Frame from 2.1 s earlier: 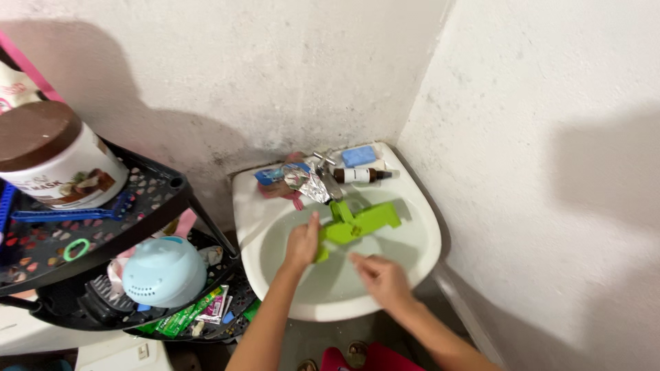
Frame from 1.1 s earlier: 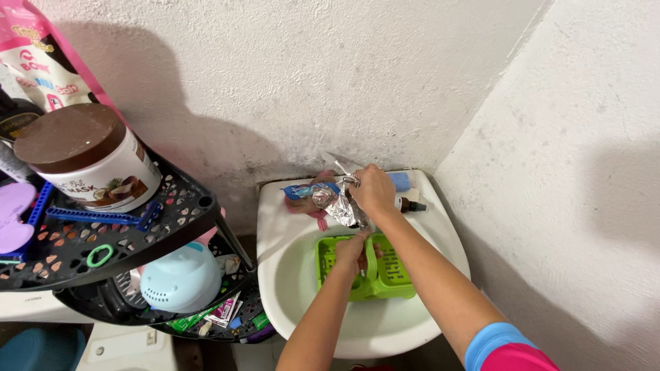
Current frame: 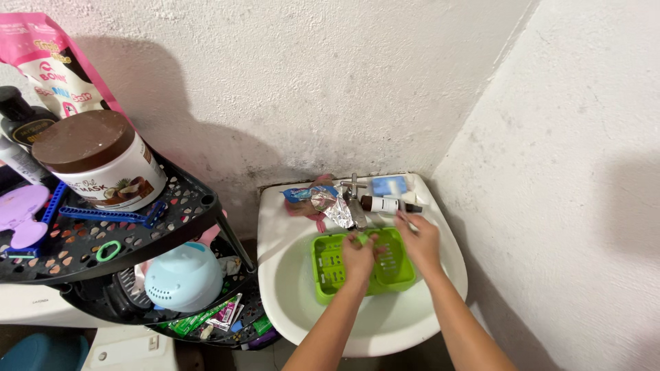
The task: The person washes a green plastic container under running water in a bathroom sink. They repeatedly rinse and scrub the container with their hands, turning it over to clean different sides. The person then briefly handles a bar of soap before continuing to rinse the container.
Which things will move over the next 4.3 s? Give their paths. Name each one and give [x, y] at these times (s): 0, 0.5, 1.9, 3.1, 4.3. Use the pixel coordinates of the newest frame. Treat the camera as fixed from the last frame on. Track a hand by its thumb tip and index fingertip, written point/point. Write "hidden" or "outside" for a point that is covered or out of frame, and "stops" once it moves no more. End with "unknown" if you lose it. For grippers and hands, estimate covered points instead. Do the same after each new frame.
green plastic soap container: [363, 263] [339, 269] [344, 285] [353, 269] [346, 273]
slim metal tool: [408, 223] [405, 250] [354, 242] [412, 206] [463, 210]
left hand: [370, 240]/[361, 233] [365, 260]/[356, 242] [359, 243]/[342, 240] [362, 242]/[360, 236] [374, 263]/[370, 245]
right hand: [397, 219]/[398, 212] [401, 241]/[402, 255] [350, 238]/[347, 244] [344, 184]/[356, 182] [392, 219]/[397, 205]

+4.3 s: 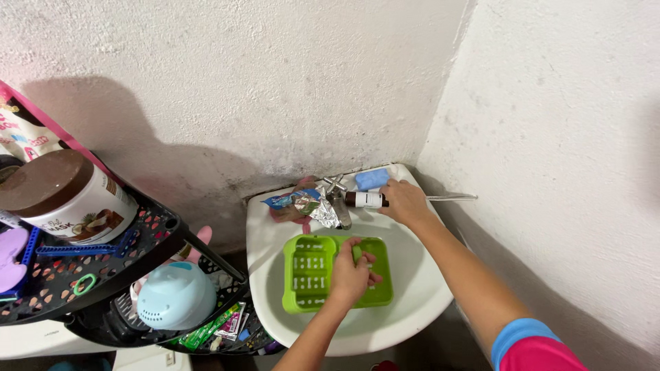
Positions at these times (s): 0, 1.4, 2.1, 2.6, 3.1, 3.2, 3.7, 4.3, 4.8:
green plastic soap container: [337, 273] [309, 300] [323, 276] [305, 276] [310, 281] [311, 283] [301, 297] [337, 283] [362, 288]
blue soap bar: [372, 178] [372, 178] [372, 178] [362, 182] [366, 178] [363, 180] [349, 250] [359, 204] [320, 280]
brown spray bottle with white label: [368, 200] [378, 261] stops
slim metal tool: [450, 197] hidden [393, 252] [393, 252] [393, 252] [393, 252] hidden hidden hidden
left hand: [364, 260]/[360, 242] [318, 275]/[314, 256] [331, 253]/[319, 235] [340, 256]/[329, 231] [337, 259]/[325, 234] [337, 260]/[326, 235] [318, 270]/[313, 248] [344, 259]/[344, 244] [374, 256]/[372, 242]
right hand: [381, 213]/[385, 198] [359, 214]/[366, 215] [331, 188]/[334, 178] [373, 193]/[356, 175] [370, 188]/[359, 167] [370, 189]/[359, 168] [346, 229]/[339, 234] [362, 226]/[353, 203] [328, 272]/[314, 276]

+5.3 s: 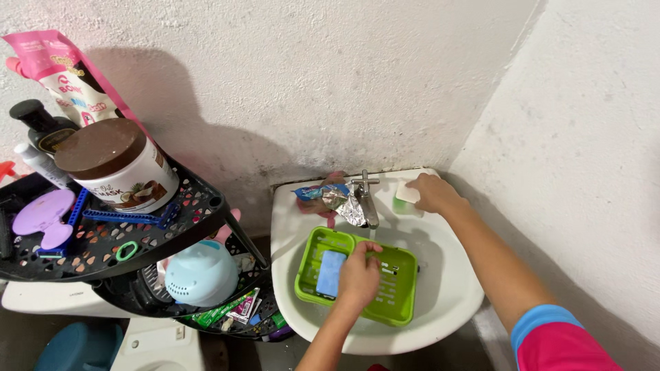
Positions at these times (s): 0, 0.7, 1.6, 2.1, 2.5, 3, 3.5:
green plastic soap container: [357, 276] [360, 287] [366, 279] [354, 284] [341, 283] [340, 288] [331, 297]
blue soap bar: [330, 273] [331, 277] [344, 271] [325, 281] [314, 281] [310, 288] [301, 298]
white soap bar: [408, 193] [436, 183] [343, 227] [324, 245] [313, 245] [309, 252] [298, 263]
small green soap sliver: [401, 205] [401, 205] [401, 205] [401, 205] [401, 202] [387, 234] [389, 235]
left hand: [372, 258]/[376, 249] [369, 262]/[375, 254] [390, 260]/[392, 247] [362, 255]/[365, 246] [352, 255]/[354, 247] [347, 259]/[348, 250] [339, 266]/[339, 256]
right hand: [419, 200]/[410, 183] [424, 186]/[427, 177] [357, 231]/[348, 222] [368, 193]/[366, 186] [399, 215]/[399, 190] [386, 231]/[384, 227] [386, 240]/[381, 228]

